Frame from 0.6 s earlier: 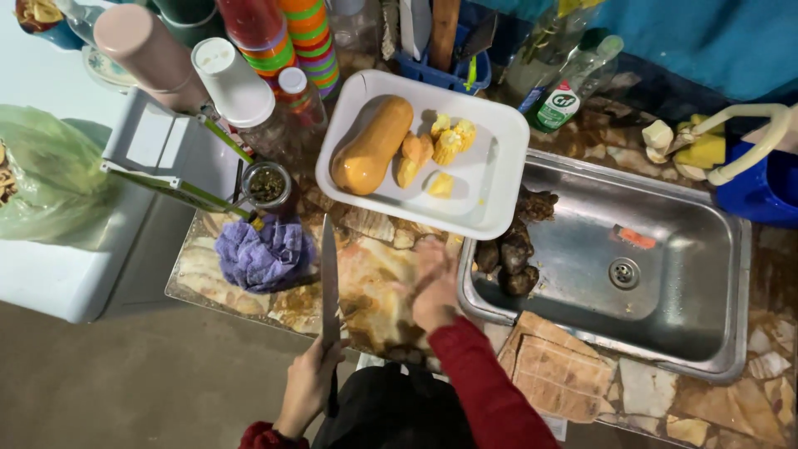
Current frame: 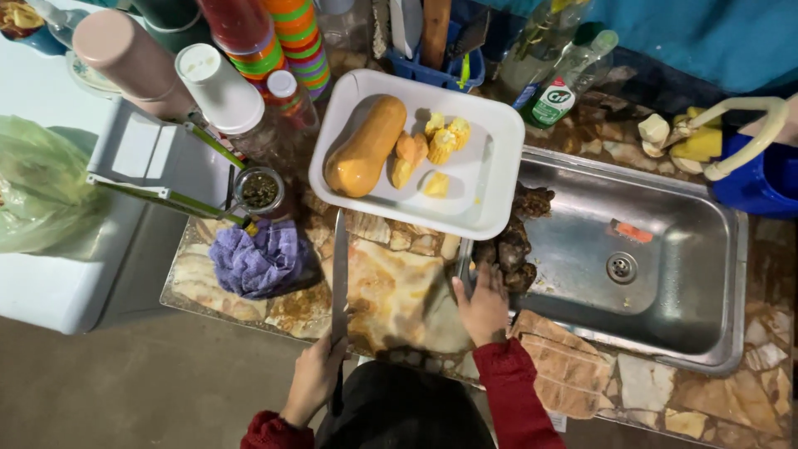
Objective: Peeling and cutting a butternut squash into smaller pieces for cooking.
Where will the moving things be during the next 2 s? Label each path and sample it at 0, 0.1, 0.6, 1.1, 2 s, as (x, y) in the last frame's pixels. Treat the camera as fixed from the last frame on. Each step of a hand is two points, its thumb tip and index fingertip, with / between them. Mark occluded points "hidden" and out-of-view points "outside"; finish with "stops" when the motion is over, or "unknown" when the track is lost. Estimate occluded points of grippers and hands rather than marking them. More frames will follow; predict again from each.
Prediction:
large kitchen knife with black handle: (339, 309) (346, 309) (369, 304) (479, 302) (441, 321)
left hand: (344, 342)/(343, 335) (349, 341)/(350, 322) (364, 338)/(368, 334) (466, 335)/(473, 328) (434, 339)/(439, 312)
right hand: (456, 280)/(491, 266) (450, 278)/(478, 255) (454, 282)/(465, 281) (479, 319)/(478, 305) (566, 305)/(565, 291)

